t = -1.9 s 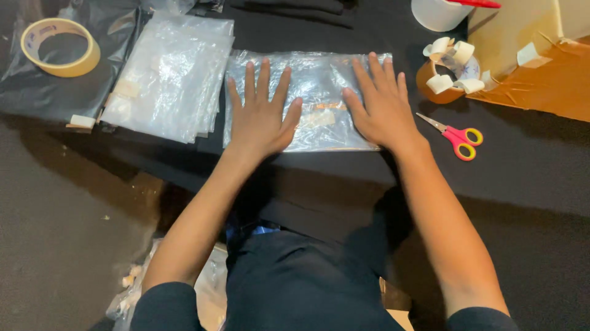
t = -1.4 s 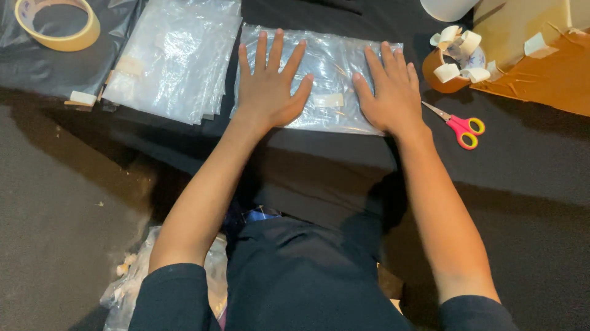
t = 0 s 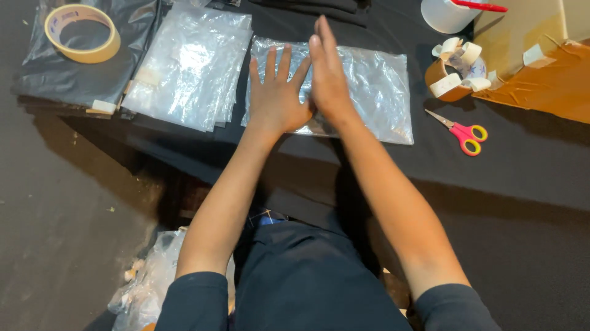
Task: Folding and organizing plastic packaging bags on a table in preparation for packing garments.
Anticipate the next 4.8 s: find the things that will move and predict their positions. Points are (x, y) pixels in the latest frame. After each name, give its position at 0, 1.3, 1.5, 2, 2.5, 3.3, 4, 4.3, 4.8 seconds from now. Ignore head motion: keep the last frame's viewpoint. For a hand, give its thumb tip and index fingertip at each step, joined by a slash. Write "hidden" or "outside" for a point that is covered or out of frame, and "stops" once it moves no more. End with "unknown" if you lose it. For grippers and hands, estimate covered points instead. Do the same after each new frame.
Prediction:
small clear plastic bag: (332, 92) (334, 89) (335, 90) (338, 89) (353, 98) (362, 97) (354, 97) (348, 96) (360, 114)
left hand: (314, 95)/(308, 56) (281, 62)/(290, 42) (258, 76)/(271, 54) (257, 69)/(269, 50) (259, 122)/(272, 57) (323, 97)/(317, 87) (312, 99)/(312, 91) (310, 101)/(308, 98) (306, 98)/(303, 87)
right hand: (318, 40)/(326, 20) (319, 145)/(315, 113) (319, 140)/(314, 127) (294, 145)/(296, 133) (412, 142)/(404, 140) (399, 133)/(406, 128) (343, 97)/(357, 59) (332, 95)/(339, 61) (350, 88)/(366, 78)

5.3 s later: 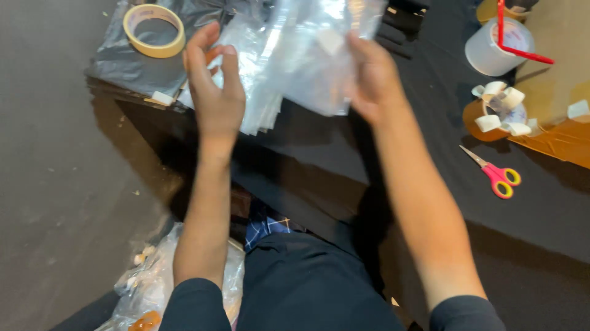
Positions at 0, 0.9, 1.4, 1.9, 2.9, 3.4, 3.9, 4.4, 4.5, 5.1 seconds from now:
small clear plastic bag: (323, 55) (248, 68) stops
pink and yellow scissors: (493, 173) (493, 173) (443, 142) (263, 79) stops
large labeled clear plastic bag: hidden hidden hidden hidden outside outside outside (390, 54) (374, 96) (378, 99)
folded black T-shirt with white logo: hidden hidden hidden hidden outside outside outside (376, 32) (373, 79) (377, 84)
strip of masking tape: hidden hidden hidden hidden outside outside outside (408, 19) (389, 97) (377, 115)
left hand: (229, 54)/(219, 31) (253, 95)/(257, 76) (366, 123)/(376, 110) (236, 104)/(237, 86) (325, 91)/(330, 88) (321, 90)/(330, 87) (319, 90)/(327, 84) (282, 39)/(314, 30) (325, 77)/(322, 64) (352, 127)/(356, 96)
right hand: (347, 39)/(335, 36) (430, 144)/(427, 132) (430, 140)/(435, 134) (294, 53)/(296, 59) (273, 9)/outside outside outside (494, 49)/(485, 48) (450, 140)/(435, 112) (381, 132)/(384, 120)

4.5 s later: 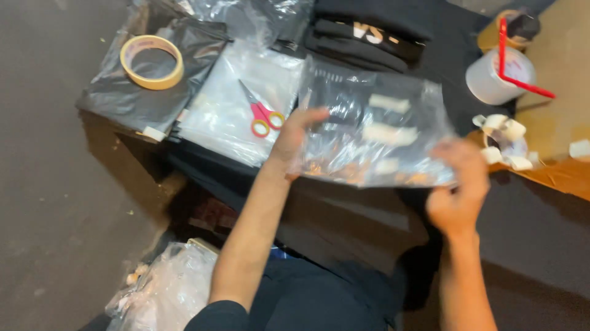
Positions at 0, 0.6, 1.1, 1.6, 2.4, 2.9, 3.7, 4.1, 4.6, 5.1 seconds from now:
large labeled clear plastic bag: (373, 127) (378, 132) (375, 127) (373, 128) (380, 134) (380, 134) (380, 134) (386, 130) (378, 158) (378, 161)
folded black T-shirt with white logo: (373, 110) (377, 117) (374, 113) (372, 112) (381, 116) (381, 116) (381, 116) (389, 114) (382, 132) (382, 132)
strip of masking tape: (389, 134) (376, 151) (387, 146) (397, 141) (434, 160) (481, 142) (472, 134) (478, 130) stops
left hand: (324, 111)/(321, 93) (351, 162)/(356, 132) (338, 162)/(341, 136) (338, 164)/(341, 137) (425, 181)/(417, 151) (475, 142)/(479, 137) (455, 132)/(456, 125) (376, 137)/(370, 112) (340, 212)/(343, 207) (336, 218)/(351, 188)
right hand: (451, 182)/(436, 151) (380, 169)/(384, 157) (358, 149)/(364, 155) (414, 139)/(409, 141) (422, 178)/(428, 175) (500, 147)/(516, 145) (496, 131)/(500, 132) (460, 175)/(482, 154) (487, 237)/(460, 237) (384, 264)/(384, 251)

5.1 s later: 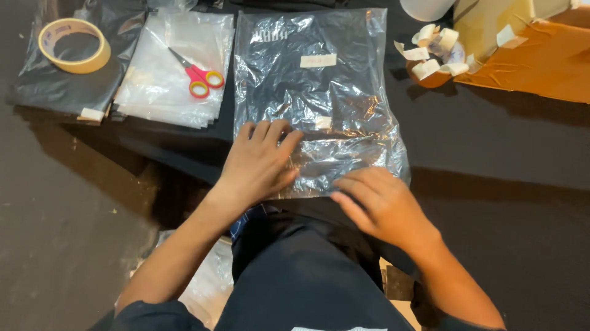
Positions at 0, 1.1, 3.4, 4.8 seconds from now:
large labeled clear plastic bag: (315, 103) (312, 106) (284, 109) (292, 65)
folded black T-shirt with white logo: (312, 72) (310, 68) hidden outside
left hand: (293, 170)/(297, 136) (308, 111)/(306, 101) (256, 152)/(256, 157) (254, 74)/(254, 69)
right hand: (336, 195)/(334, 184) (320, 137)/(310, 107) unknown

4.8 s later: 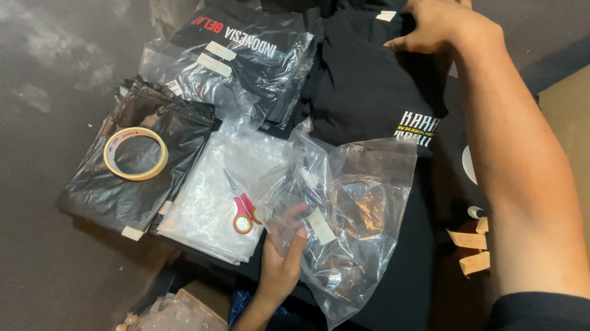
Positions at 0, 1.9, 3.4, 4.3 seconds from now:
large labeled clear plastic bag: (343, 221) (334, 200) (329, 266) (357, 290)
left hand: (303, 230)/(303, 214) (304, 230)/(301, 205) (229, 284)/(226, 259) (271, 328)/(287, 306)

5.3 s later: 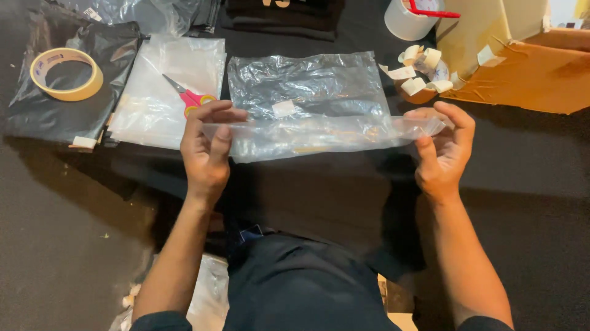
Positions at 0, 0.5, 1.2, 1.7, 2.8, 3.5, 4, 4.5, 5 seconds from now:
large labeled clear plastic bag: (312, 115) (306, 112) (319, 102) (311, 96) (311, 111) (300, 116) (308, 124) stops
left hand: (226, 123)/(228, 105) (214, 99)/(237, 98) (251, 145)/(235, 107) (241, 124)/(240, 124) (244, 125)/(245, 114) (234, 144)/(234, 136) (308, 126)/(294, 95) (312, 118)/(295, 88) (315, 117)/(296, 90)
right hand: (421, 135)/(440, 104) (444, 116)/(432, 118) (415, 116)/(415, 114) (384, 110)/(384, 121) (380, 116)/(389, 102) (372, 124)/(374, 103) (315, 110)/(318, 80) (309, 112)/(310, 79) (307, 112)/(308, 81)

